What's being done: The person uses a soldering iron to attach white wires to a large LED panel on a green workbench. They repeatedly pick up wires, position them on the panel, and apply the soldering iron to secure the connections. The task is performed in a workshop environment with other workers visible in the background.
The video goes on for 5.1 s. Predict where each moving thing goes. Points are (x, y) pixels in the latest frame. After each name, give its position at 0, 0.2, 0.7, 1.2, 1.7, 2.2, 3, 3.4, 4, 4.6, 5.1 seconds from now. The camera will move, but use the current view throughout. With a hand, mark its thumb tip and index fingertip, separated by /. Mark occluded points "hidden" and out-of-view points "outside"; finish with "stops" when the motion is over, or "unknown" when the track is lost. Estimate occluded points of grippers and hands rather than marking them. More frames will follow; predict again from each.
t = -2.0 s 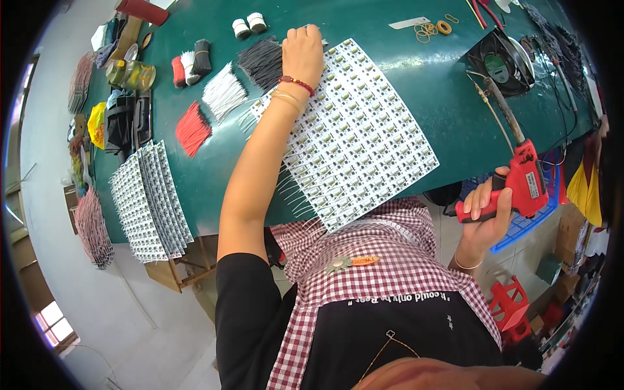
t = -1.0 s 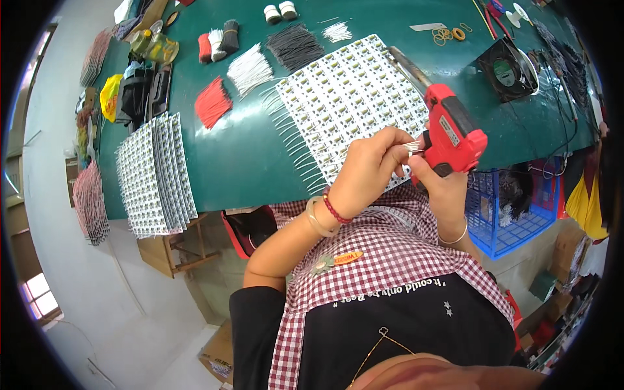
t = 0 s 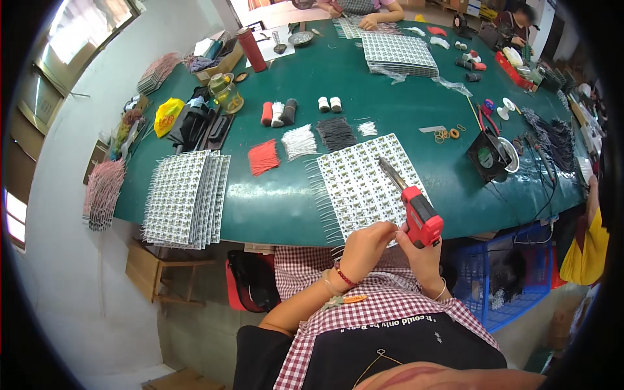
red soldering gun: (417, 210) (417, 207) (415, 212) (413, 212) (422, 214) (417, 217) (411, 216) (412, 217) (431, 244) (429, 253) (431, 251)
small bunch of short white wires: (399, 228) (399, 229) (396, 234) (395, 231) (401, 233) (395, 238) (390, 239) (386, 240) (364, 210) (365, 209) hidden
left hand: (392, 234)/(393, 230) (392, 233)/(395, 230) (391, 234)/(392, 234) (391, 236)/(390, 234) (392, 235)/(395, 231) (387, 242)/(391, 237) (386, 242)/(388, 242) (376, 238)/(378, 234) (352, 219)/(364, 210) stops
right hand: (399, 233)/(402, 229) (399, 233)/(403, 228) (397, 236)/(402, 228) (395, 240)/(408, 221) (400, 237)/(403, 230) (395, 242)/(398, 233) (392, 242)/(398, 232) (393, 241)/(396, 234) (416, 261)/(416, 263) (411, 274)/(411, 262) (412, 272)/(415, 260)

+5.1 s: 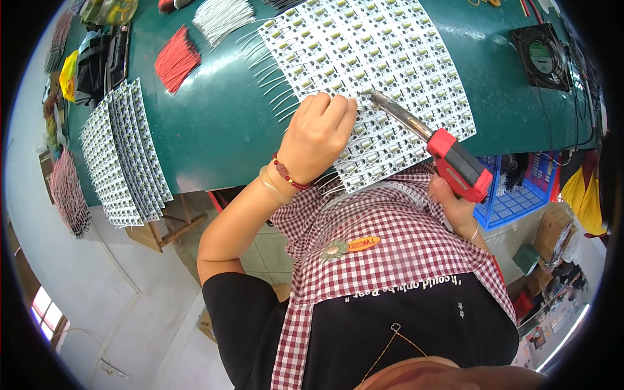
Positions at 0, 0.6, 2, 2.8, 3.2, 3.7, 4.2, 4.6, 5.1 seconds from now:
left hand: (342, 118)/(353, 101) (343, 119)/(354, 102) (337, 107)/(352, 92) (337, 108)/(352, 91) (338, 109)/(351, 92) (330, 110)/(346, 92) (338, 109)/(351, 90) (341, 109)/(353, 89) (331, 103)/(345, 83)
right hand: (429, 187)/(432, 168) (422, 184)/(428, 168) (424, 188)/(425, 174) (423, 191)/(426, 176) (431, 187)/(431, 181) (437, 180)/(435, 165) (431, 178)/(431, 181) (436, 177)/(435, 185) (434, 183)/(434, 174)

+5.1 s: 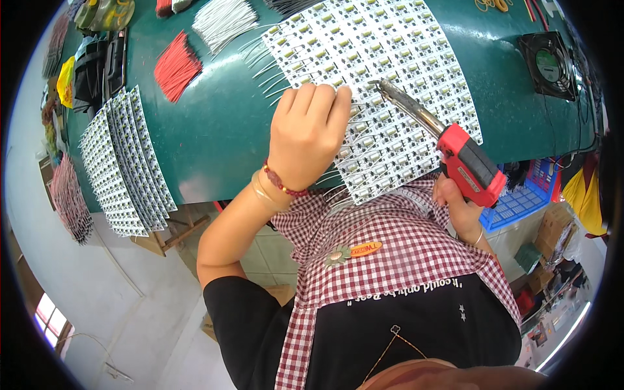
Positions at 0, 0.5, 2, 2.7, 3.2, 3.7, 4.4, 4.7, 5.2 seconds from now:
red soldering gun: (465, 161) (455, 160) (457, 165) (463, 149) (455, 148) (454, 149) (469, 151) (461, 146) (457, 146)
small bunch of short white wires: (354, 94) (353, 92) hidden hidden (354, 86) hidden hidden hidden (349, 81)
left hand: (334, 110)/(347, 90) (332, 107)/(350, 92) (331, 106)/(350, 93) (336, 106)/(349, 88) (338, 105)/(350, 89) (339, 105)/(351, 89) (325, 107)/(337, 89) (325, 89)/(335, 77) (329, 95)/(344, 81)
right hand: (436, 186)/(436, 176) (436, 178)/(435, 189) (435, 182)/(434, 190) (439, 177)/(437, 166) (431, 179)/(431, 170) (432, 178)/(433, 166) (444, 174)/(444, 148) (437, 176)/(436, 171) (437, 169)/(435, 181)

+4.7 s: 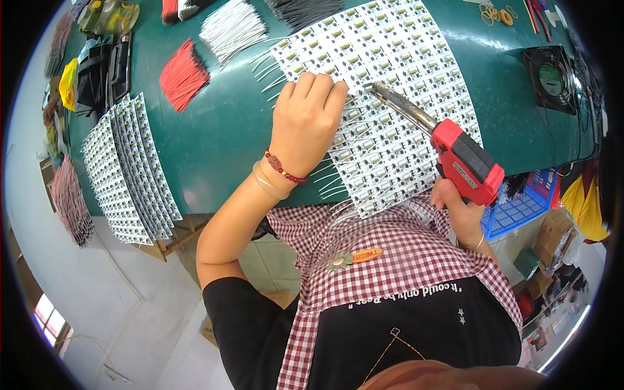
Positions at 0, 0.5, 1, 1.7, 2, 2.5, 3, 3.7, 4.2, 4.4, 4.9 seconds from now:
red soldering gun: (460, 157) (457, 157) (458, 161) (478, 149) (472, 138) (460, 137) (469, 138) (472, 142) (471, 139) (470, 139) (456, 142)
right hand: (437, 186)/(436, 181) (437, 179)/(435, 190) (436, 186)/(434, 189) (456, 177)/(450, 147) (452, 167)/(446, 161) (439, 171)/(442, 160) (446, 169)/(448, 162) (446, 172)/(448, 159) (448, 169)/(449, 153) (446, 169)/(448, 156) (434, 172)/(437, 162)

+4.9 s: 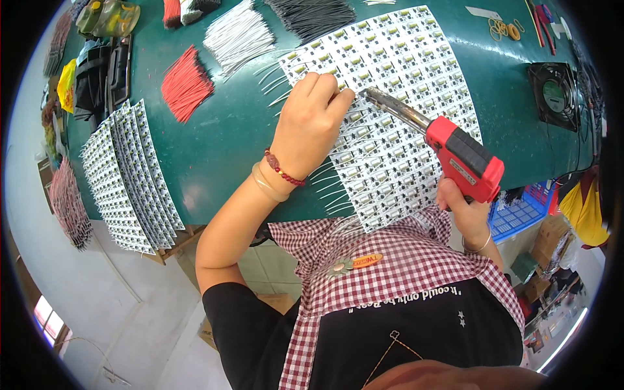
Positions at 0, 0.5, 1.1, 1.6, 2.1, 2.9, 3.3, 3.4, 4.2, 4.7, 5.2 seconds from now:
red soldering gun: (457, 154) (457, 157) (515, 120) (500, 113) (481, 148) (448, 151) (456, 150) (456, 150) (447, 150) (451, 153) (455, 154)
white LED circuit panel: (384, 113) (384, 113) (384, 113) (380, 113) (367, 140) stops
small bunch of short white wires: (354, 95) hidden hidden (363, 141) (347, 183) (334, 116) (333, 113) (332, 113) (330, 107) hidden hidden
left hand: (335, 103)/(348, 96) (335, 106)/(349, 95) (333, 104)/(344, 94) (351, 136)/(358, 133) (336, 176)/(342, 174) (320, 130)/(329, 121) (320, 132)/(329, 120) (320, 132)/(330, 121) (314, 121)/(325, 113) stops
right hand: (436, 184)/(439, 174) (440, 183)/(439, 175) (511, 144)/(486, 121) (498, 136)/(474, 119) (478, 173)/(455, 147) (432, 186)/(433, 166) (434, 186)/(438, 165) (435, 186)/(439, 164) (427, 185)/(431, 162) (427, 192)/(431, 173) (430, 190)/(433, 179)

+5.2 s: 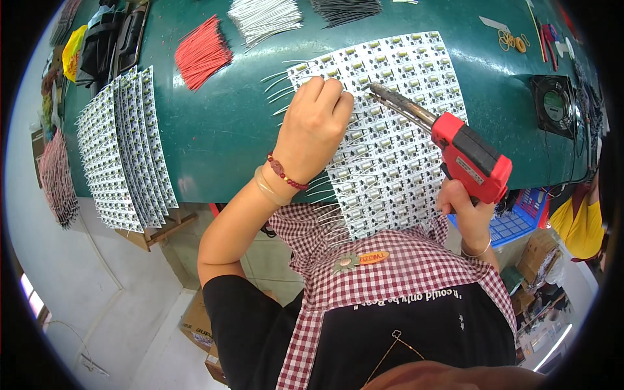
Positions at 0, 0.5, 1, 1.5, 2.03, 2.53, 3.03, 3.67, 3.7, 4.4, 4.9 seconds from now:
red soldering gun: (465, 153) (477, 145) (454, 135) (457, 137) (463, 136) (468, 132) (457, 132) (453, 135) (453, 135) (474, 120) (456, 116)
small bunch of short white wires: hidden hidden (349, 90) hidden hidden hidden (347, 81) hidden hidden hidden (345, 74)
left hand: (335, 110)/(347, 99) (325, 113)/(339, 99) (333, 107)/(344, 97) (338, 105)/(346, 95) (336, 105)/(347, 95) (328, 94)/(341, 85) (330, 94)/(341, 87) (330, 96)/(343, 86) (330, 96)/(343, 86) (328, 89)/(338, 83) (332, 88)/(340, 83)
right hand: (440, 186)/(443, 177) (454, 177)/(455, 165) (438, 167)/(442, 151) (439, 171)/(445, 152) (444, 168)/(450, 147) (448, 166)/(452, 148) (438, 164)/(443, 150) (437, 169)/(442, 154) (436, 169)/(441, 157) (464, 150)/(456, 153) (441, 149)/(443, 135)

